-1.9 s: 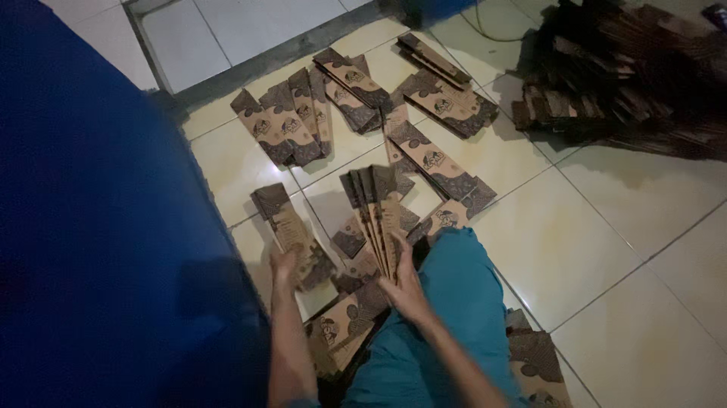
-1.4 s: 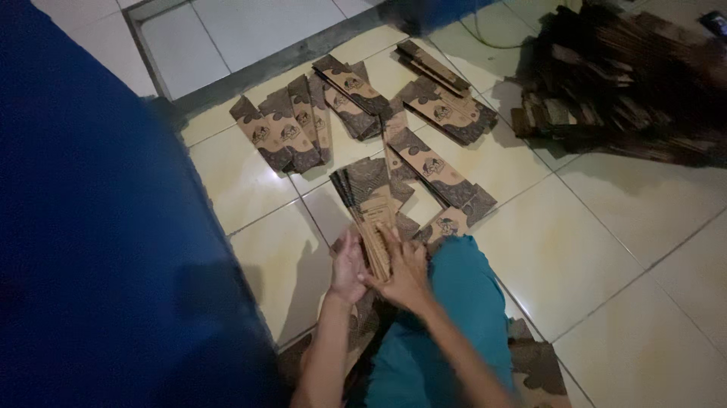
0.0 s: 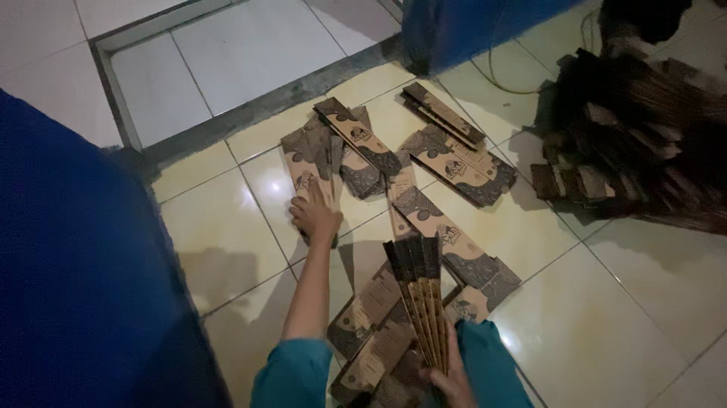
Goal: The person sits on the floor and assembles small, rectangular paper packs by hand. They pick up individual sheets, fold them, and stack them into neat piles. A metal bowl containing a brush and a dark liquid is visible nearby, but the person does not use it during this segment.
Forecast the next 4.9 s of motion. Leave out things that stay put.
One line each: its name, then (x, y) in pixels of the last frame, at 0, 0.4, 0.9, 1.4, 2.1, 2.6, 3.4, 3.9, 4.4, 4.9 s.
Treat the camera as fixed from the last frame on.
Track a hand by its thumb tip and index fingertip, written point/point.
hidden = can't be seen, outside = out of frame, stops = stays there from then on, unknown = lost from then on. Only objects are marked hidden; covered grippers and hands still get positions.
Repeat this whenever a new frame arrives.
thick bundle of brown paper packs: (423, 300) (436, 282) (470, 340) (463, 402) outside outside (471, 364) (477, 368) (506, 380) (512, 385)
fanned bunch of brown paper packs: (311, 176) (339, 253) hidden hidden hidden hidden hidden hidden hidden hidden
small bunch of brown paper packs: (366, 312) (366, 312) (366, 312) (366, 312) (369, 309) (370, 308) (407, 369) hidden hidden hidden
loose bunch of brown paper packs: (381, 368) (381, 368) (381, 368) (381, 368) (381, 368) (381, 368) (381, 368) (381, 368) (332, 394) (364, 373)
left hand: (341, 214)/(310, 179) (340, 283)/(346, 280) (425, 384)/(433, 343) (474, 383)/(485, 382) (392, 301)/(372, 283) (364, 314)/(356, 307) (410, 353)/(411, 340) (441, 376)/(422, 334) (351, 380)/(348, 346) (385, 383)/(357, 333)
right hand: (433, 357)/(447, 320) (424, 347)/(452, 303) outside/(478, 347) outside outside outside/(538, 401) outside/(505, 361) outside/(505, 357) outside/(535, 370) outside/(539, 379)

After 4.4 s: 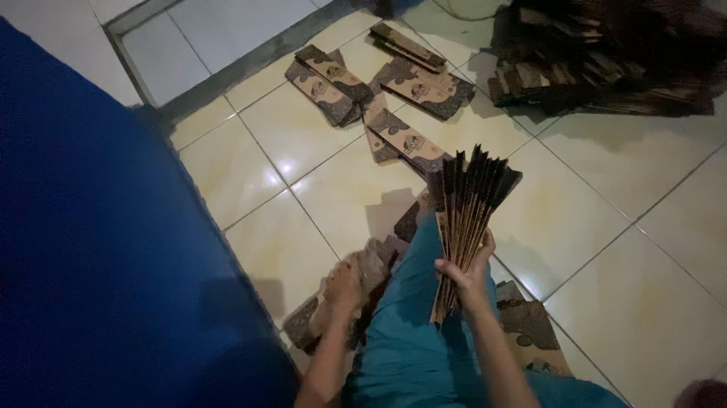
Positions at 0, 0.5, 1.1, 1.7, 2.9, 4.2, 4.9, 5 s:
thick bundle of brown paper packs: (463, 232) (468, 235) (460, 238) (472, 240) (454, 256) (460, 260) (485, 274) (486, 276)
loose bunch of brown paper packs: (338, 297) (365, 277) (360, 275) (361, 250) (434, 292) hidden hidden hidden
left hand: (354, 283)/(349, 256) (380, 278)/(352, 238) (372, 281)/(354, 239) (381, 236)/(322, 210) (399, 233)/(418, 242) (472, 264)/(491, 263) (471, 233)/(479, 238) (473, 234)/(478, 237)
right hand: (439, 260)/(490, 226) (439, 267)/(494, 233) (436, 271)/(486, 233) (447, 275)/(500, 232) (436, 286)/(493, 250) (445, 316)/(493, 248) (527, 361)/(548, 330) (523, 361)/(547, 336)

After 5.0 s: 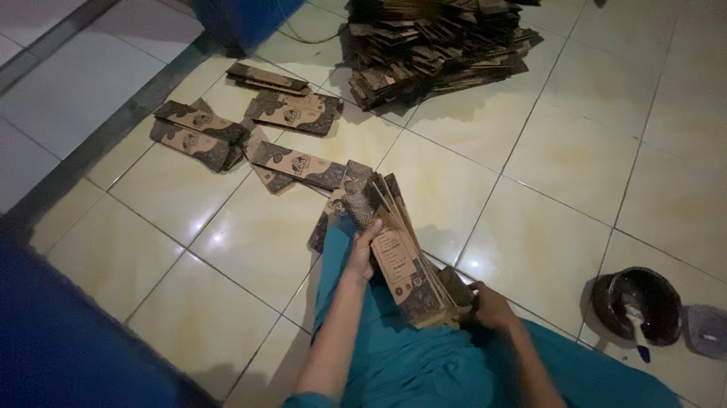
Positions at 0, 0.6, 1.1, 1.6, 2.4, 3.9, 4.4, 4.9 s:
thick bundle of brown paper packs: (402, 255) (402, 253) (392, 250) (379, 248) (478, 275) (464, 273) (466, 272) (455, 284)
stack of dark patterned paper packs: (459, 295) (457, 291) (492, 264) (691, 364) hidden hidden hidden hidden
left hand: (378, 222)/(386, 224) (374, 224)/(385, 228) (365, 223)/(380, 220) (363, 215)/(375, 212) (456, 251)/(463, 249) (457, 243)/(461, 227) (438, 292)/(473, 254) (427, 277)/(456, 260)
right hand: (459, 317)/(471, 288) (468, 310)/(458, 287) (491, 270)/(495, 246) (692, 407)/outside (492, 320)/(539, 265) (486, 257)/(488, 264) (463, 273)/(484, 256) (463, 312)/(469, 279)

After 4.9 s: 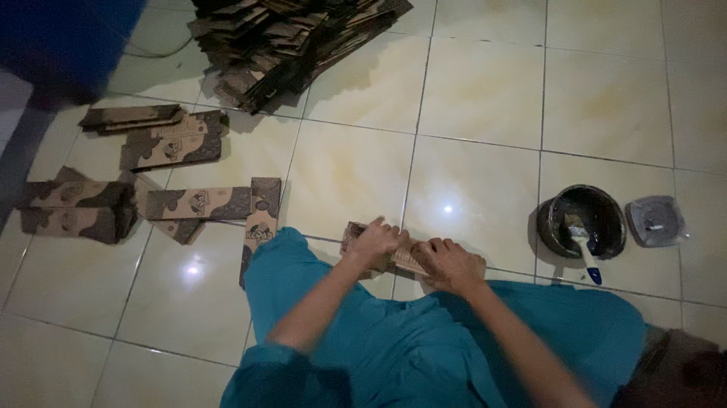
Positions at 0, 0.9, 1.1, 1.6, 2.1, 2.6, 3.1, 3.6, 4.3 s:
thick bundle of brown paper packs: (411, 256) (415, 243) (418, 222) (387, 190) (306, 172) (341, 186) (238, 172) (248, 187) (239, 176)
brown printed paper pack: (261, 227) (261, 227) (261, 227) (248, 172) (253, 173) hidden hidden hidden hidden
brown printed paper pack: (198, 203) (198, 203) (198, 203) (198, 203) (198, 203) (209, 185) (224, 231) (196, 233) (207, 204)
left hand: (383, 259)/(405, 231) (385, 242)/(411, 219) (332, 203)/(311, 192) (268, 191)/(236, 173) (241, 185)/(255, 177) (201, 189)/(185, 183) (226, 212)/(205, 211) (179, 244)/(159, 247) (188, 205)/(204, 202)
right hand: (427, 281)/(422, 247) (414, 256)/(418, 226) (421, 227)/(422, 214) (382, 183)/(382, 187) (299, 170)/(303, 179) (341, 197)/(339, 155) (226, 164)/(244, 184) (242, 172)/(237, 185) (234, 164)/(234, 178)

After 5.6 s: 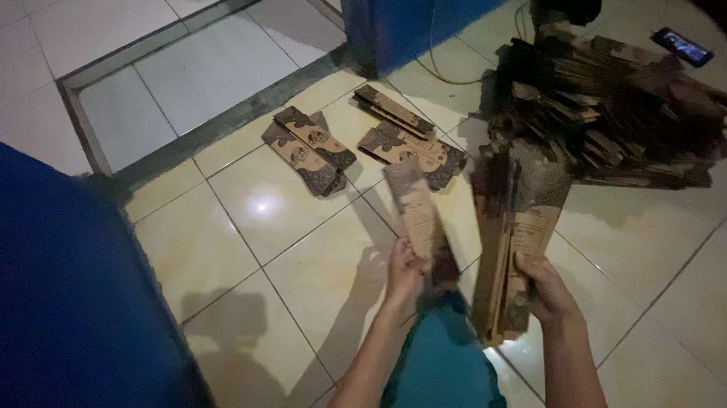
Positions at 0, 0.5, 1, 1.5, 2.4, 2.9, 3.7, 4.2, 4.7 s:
thick bundle of brown paper packs: (517, 244) (470, 256) (467, 286) (464, 285) (528, 287) (448, 280) (487, 290) (486, 285) (490, 279)
small bunch of brown paper packs: (315, 138) (315, 138) (310, 135) (317, 191) (309, 260) (347, 266) hidden hidden hidden
fanned bunch of brown paper packs: (301, 158) (301, 158) (301, 158) (301, 158) (301, 158) (301, 158) (305, 154) (326, 158) (367, 235)
left hand: (420, 259)/(417, 240) (385, 208)/(372, 187) (341, 137)/(326, 126) (352, 224)/(343, 203) (326, 243)/(277, 259) (349, 271)/(344, 246) (342, 177)/(302, 166) (337, 188)/(318, 157) (366, 278)/(376, 260)
right hand: (518, 254)/(502, 250) (468, 261)/(490, 224) (466, 284)/(476, 273) (463, 285)/(476, 270) (523, 293)/(532, 274) (468, 287)/(444, 277) (480, 318)/(506, 263) (479, 310)/(505, 260) (488, 267)/(489, 268)

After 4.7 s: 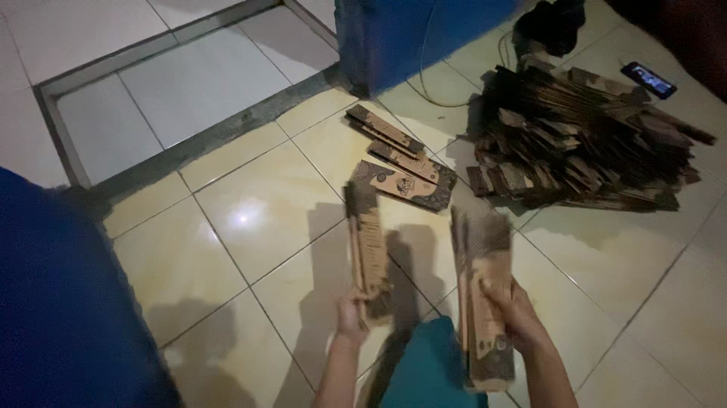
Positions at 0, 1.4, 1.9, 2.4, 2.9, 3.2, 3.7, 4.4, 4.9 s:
thick bundle of brown paper packs: (486, 295) (502, 337) (506, 331) (520, 331) (526, 341) (522, 341) (528, 342) (531, 348) (542, 352)
brown printed paper pack: (403, 187) (403, 187) (377, 229) (309, 306) (275, 329) (282, 315) (326, 303) (357, 260) (395, 258)
brown printed paper pack: (413, 165) (420, 155) (418, 195) (374, 309) (352, 380) (352, 380) (352, 380) hidden hidden
brown printed paper pack: (385, 131) (369, 124) (369, 171) (347, 252) (347, 252) (347, 252) (347, 252) hidden hidden
left hand: (367, 294)/(376, 276) (421, 149)/(408, 124) (411, 211)/(411, 190) (348, 324)/(306, 289) (287, 334)/(265, 317) (274, 330)/(276, 311) (340, 302)/(302, 312) (361, 263)/(340, 263) (392, 262)/(382, 252)
right hand: (485, 283)/(484, 283) (523, 350)/(526, 325) (510, 359)/(531, 314) (501, 345)/(535, 303) (504, 355)/(541, 316) (507, 353)/(539, 315) (515, 359)/(544, 318) (509, 363)/(543, 323) (537, 365)/(547, 339)

